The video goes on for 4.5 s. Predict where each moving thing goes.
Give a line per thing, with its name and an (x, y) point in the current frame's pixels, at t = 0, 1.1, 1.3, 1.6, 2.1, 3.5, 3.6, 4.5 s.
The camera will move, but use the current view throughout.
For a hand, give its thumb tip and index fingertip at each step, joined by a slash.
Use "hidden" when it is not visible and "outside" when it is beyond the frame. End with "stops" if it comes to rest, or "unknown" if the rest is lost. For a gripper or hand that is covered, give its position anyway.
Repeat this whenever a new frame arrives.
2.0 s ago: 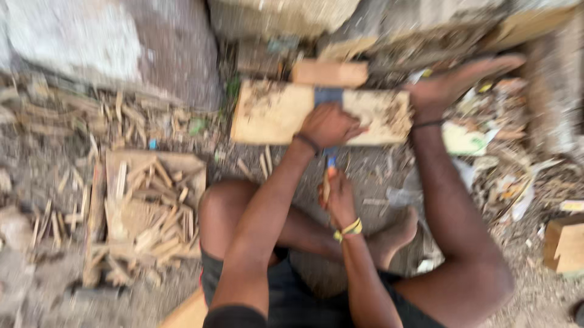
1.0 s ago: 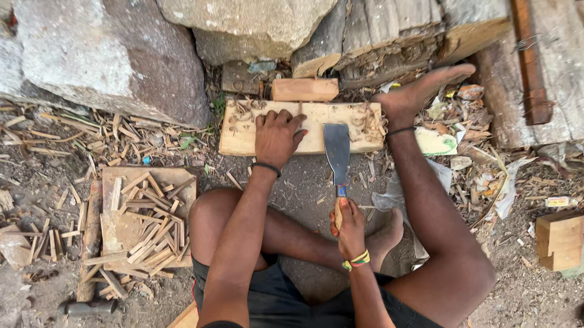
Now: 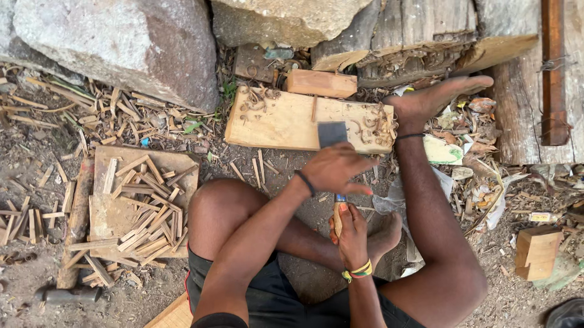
wide-bladed chisel with wooden handle: (339, 180) (331, 173) (331, 169) (331, 148) (346, 167) (338, 176) (337, 177) (328, 152)
left hand: (370, 193)/(373, 161) (364, 169)/(345, 165) (365, 166)/(347, 161) (362, 140)/(348, 138) (378, 172)/(359, 164) (370, 171)/(351, 168) (369, 169)/(350, 167) (360, 143)/(345, 140)
right hand: (345, 206)/(335, 211) (337, 197)/(330, 209) (336, 191)/(329, 204) (334, 171)/(327, 182) (356, 193)/(343, 200) (348, 200)/(337, 207) (346, 200)/(337, 208) (332, 176)/(321, 183)

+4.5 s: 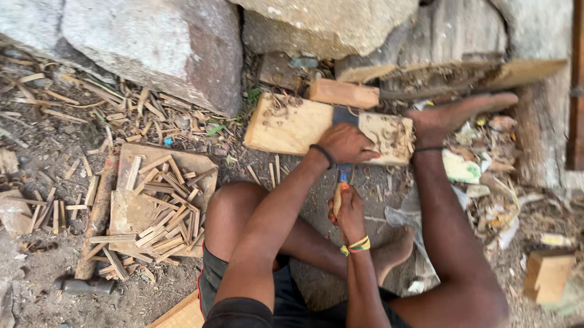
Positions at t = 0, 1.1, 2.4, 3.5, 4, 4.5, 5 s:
wide-bladed chisel with wooden handle: (345, 160) (363, 180) (346, 186) (341, 152) (398, 169) (375, 186) (342, 182)
thin wooden strip: hidden (343, 118) (358, 108) (358, 108) (358, 121) (358, 131) (239, 137)
left hand: (378, 154)/(362, 150) (340, 137)/(339, 121) (377, 183)/(364, 172) (370, 137)/(364, 132) (350, 138)/(341, 119) (331, 121)/(328, 116) (230, 129)/(232, 119)
right hand: (347, 186)/(335, 191) (362, 203)/(355, 208) (352, 210)/(339, 217) (341, 173)/(331, 184) (397, 196)/(374, 199) (375, 210)/(361, 213) (344, 204)/(334, 210)

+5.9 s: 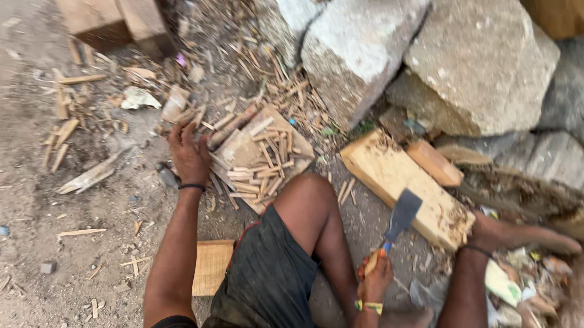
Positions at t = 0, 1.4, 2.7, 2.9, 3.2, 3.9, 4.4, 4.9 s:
wide-bladed chisel with wooden handle: (391, 234) (402, 247) (406, 256) (399, 252) (399, 247) (393, 244) stops
thin wooden strip: hidden (325, 141) (430, 183) (435, 184) stops
left hand: (207, 136)/(194, 125) (318, 153)/(312, 146) (420, 192)/(415, 180) (436, 233)/(437, 214) (435, 265)/(425, 251) (433, 257)/(419, 247) stops
right hand: (384, 253)/(374, 255) (395, 265)/(385, 263) (394, 275)/(384, 274) (391, 273)/(379, 271) (390, 272)/(375, 270) (386, 268)/(369, 267) (390, 268)/(371, 266) (391, 268)/(371, 265)

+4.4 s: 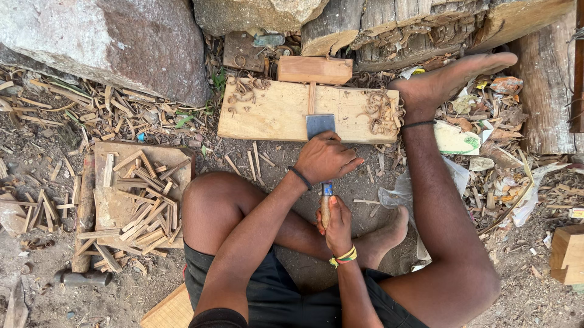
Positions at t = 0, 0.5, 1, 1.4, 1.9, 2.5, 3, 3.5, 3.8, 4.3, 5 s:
wide-bladed chisel with wooden handle: (326, 173) (326, 172) (326, 173) (326, 173) (328, 172) (329, 163) (328, 138) (359, 147) (367, 155) (360, 169) (357, 169)
left hand: (362, 163)/(347, 161) (363, 162)/(347, 158) (363, 162)/(347, 161) (363, 163)/(347, 161) (363, 156)/(346, 157) (364, 146)/(348, 147) (365, 121)/(356, 116) (318, 121)/(308, 98) (322, 123)/(319, 98) (322, 118)/(320, 99) (316, 121)/(312, 95)
right hand: (336, 197)/(321, 204) (337, 195)/(320, 203) (337, 196)/(321, 204) (337, 196)/(321, 203) (337, 196)/(324, 205) (337, 187)/(325, 198) (333, 159)/(322, 172) (365, 176)/(348, 182) (370, 180)/(355, 186) (365, 195)/(351, 200) (361, 195)/(349, 200)

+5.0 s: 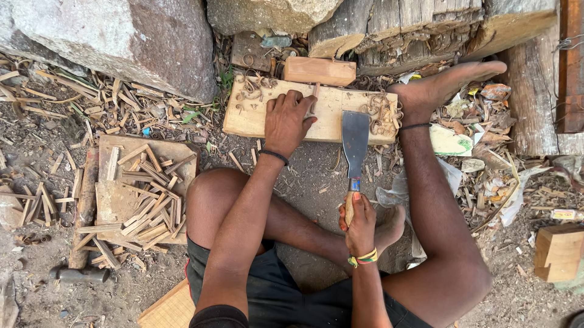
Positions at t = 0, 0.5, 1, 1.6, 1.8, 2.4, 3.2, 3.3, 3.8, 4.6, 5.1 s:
wide-bladed chisel with wooden handle: (354, 169) (346, 172) (336, 174) (330, 165) (330, 148) (359, 146) (352, 172) (349, 173) (350, 174) (334, 176) (328, 171)
left hand: (315, 122)/(313, 97) (367, 175)/(372, 140) (372, 176)/(359, 167) (367, 164)/(347, 159) (368, 148)/(348, 142) (366, 161)/(360, 143) (321, 122)/(318, 102) (322, 122)/(319, 104) (319, 123)/(315, 93) (367, 177)/(350, 170) (362, 156)/(348, 153)
right hand: (358, 195)/(346, 200) (349, 199)/(341, 206) (342, 200)/(332, 204) (330, 191)/(321, 201) (330, 174)/(324, 185) (361, 168)/(347, 176) (353, 197)/(344, 203) (350, 198)/(342, 203) (352, 199)/(344, 204) (341, 201)/(331, 208) (331, 196)/(324, 205)

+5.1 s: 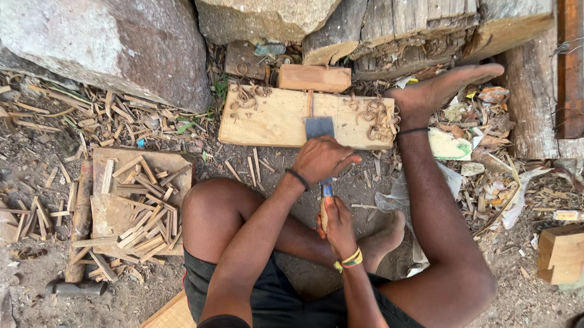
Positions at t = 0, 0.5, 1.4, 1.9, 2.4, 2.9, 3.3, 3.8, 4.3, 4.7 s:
wide-bladed chisel with wooden handle: (325, 175) (327, 158) (364, 168) (339, 175) (343, 177) (336, 176) (332, 173) (336, 137) (355, 156) (348, 178)
left hand: (359, 160)/(345, 157) (358, 141)/(346, 141) (315, 127)/(310, 107) (318, 122)/(317, 107) (346, 139)/(334, 102) (371, 179)/(353, 171) (367, 168)/(351, 163) (370, 126)/(356, 124) (383, 167)/(372, 157) (381, 174)/(365, 170)
right hand: (329, 200)/(322, 209) (332, 179)/(324, 195) (364, 192)/(351, 198) (341, 197)/(333, 205) (348, 200)/(338, 206) (345, 198)/(333, 205) (338, 194)/(328, 204) (336, 161)/(328, 171) (365, 181)/(348, 189) (359, 201)/(349, 212)

